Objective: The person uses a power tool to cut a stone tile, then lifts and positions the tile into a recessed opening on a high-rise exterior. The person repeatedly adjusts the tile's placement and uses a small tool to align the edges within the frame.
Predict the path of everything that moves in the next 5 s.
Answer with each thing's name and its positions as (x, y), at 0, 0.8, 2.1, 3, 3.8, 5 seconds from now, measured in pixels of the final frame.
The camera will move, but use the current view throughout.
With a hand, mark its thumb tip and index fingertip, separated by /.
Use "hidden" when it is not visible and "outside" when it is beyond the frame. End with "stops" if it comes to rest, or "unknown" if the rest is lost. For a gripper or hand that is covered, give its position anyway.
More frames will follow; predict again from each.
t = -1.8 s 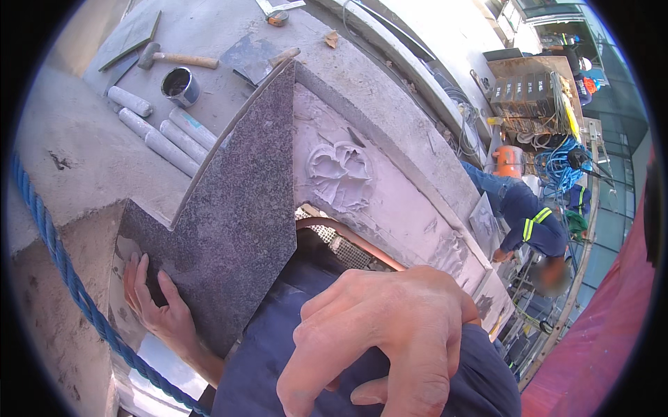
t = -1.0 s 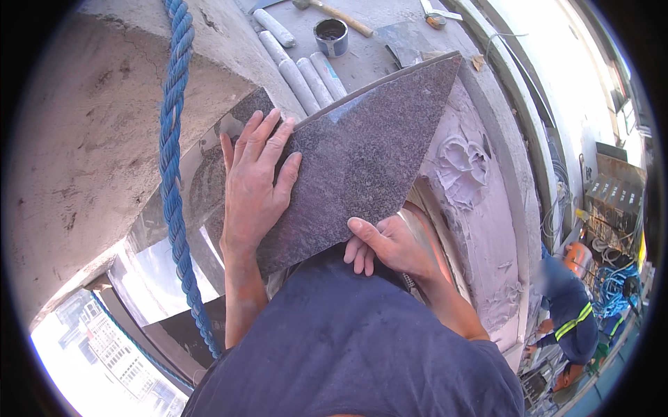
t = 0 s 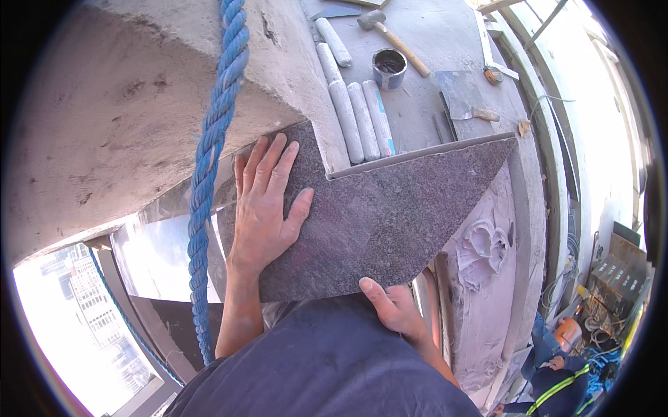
dark polished granite tile: (297, 227) (254, 239) (255, 189) stops
left hand: (306, 192)/(295, 144) (321, 176)/(306, 131) (252, 90)/(258, 64) (260, 87)/(264, 63) (210, 142)/(204, 117) (157, 199)/(148, 193)
right hand: (365, 277)/(370, 306) (375, 265)/(355, 278) (340, 339)/(343, 336) outside outside outside/(520, 411)

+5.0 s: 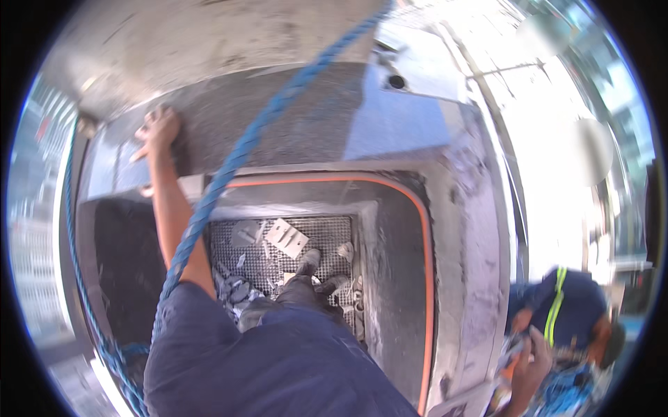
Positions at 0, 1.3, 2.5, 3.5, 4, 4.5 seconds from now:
left hand: (172, 112)/(161, 107) (273, 73)/(266, 65) (468, 98)/(473, 106) (450, 88)/(460, 94) (456, 86)/(460, 80) (504, 79)/(501, 73)
right hand: (532, 355)/(537, 345) (386, 339)/(386, 329) (374, 329)/(377, 324) (430, 292)/(431, 285) (427, 285)/(430, 272) (426, 322)/(426, 307)

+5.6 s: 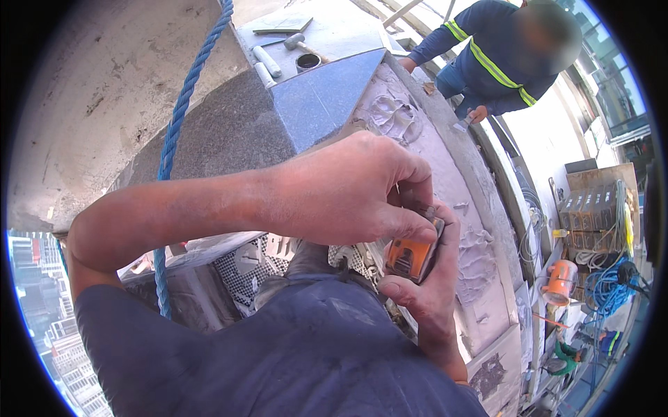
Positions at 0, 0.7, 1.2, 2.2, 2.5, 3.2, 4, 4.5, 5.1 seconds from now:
orange tape measure: (412, 253) (456, 225) (454, 186) (454, 151) (447, 148) (445, 157) (456, 157) (432, 164) (374, 191)
left hand: (428, 227)/(416, 207) (381, 43)/(376, 47) (372, 61)/(375, 61) (360, 65)/(367, 64) (358, 66)/(368, 62) (350, 65)/(368, 64) (346, 66)/(380, 61) (341, 49)/(353, 47) (280, 69)/(290, 70)
right hand: (386, 270)/(425, 202) (434, 203)/(459, 175) (434, 181)/(456, 160) (445, 182)/(470, 160) (441, 184)/(467, 162) (434, 186)/(461, 166) (443, 176)/(469, 157) (412, 174)/(440, 154) (355, 214)/(386, 188)

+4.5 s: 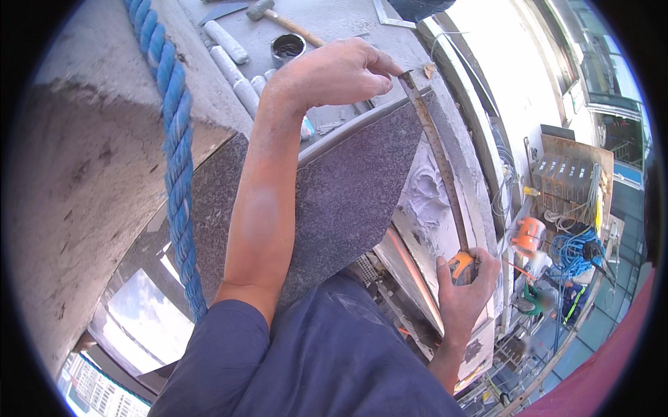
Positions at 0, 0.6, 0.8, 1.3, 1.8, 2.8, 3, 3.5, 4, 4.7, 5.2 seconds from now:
orange tape measure: (462, 267) (411, 296) (405, 303) (393, 310) (381, 318) (356, 316) (356, 315) (355, 316) (385, 308) (458, 253) (462, 243)
left hand: (372, 86)/(385, 75) (287, 134)/(297, 125) (279, 152)/(283, 143) (270, 169)/(281, 160) (281, 171)/(283, 160) (282, 168)/(285, 161) (279, 168)/(284, 162) (265, 166)/(283, 163) (271, 154)/(279, 125) (341, 160)/(340, 124) (344, 163)/(343, 128)
right hand: (441, 264)/(470, 253) (390, 299)/(416, 273) (386, 304)/(413, 279) (383, 307)/(406, 291) (382, 308)/(399, 296) (373, 297)/(370, 274) (371, 294)/(369, 270) (371, 296)/(367, 270) (403, 282)/(400, 260) (469, 224)/(461, 214) (472, 223)/(471, 215)

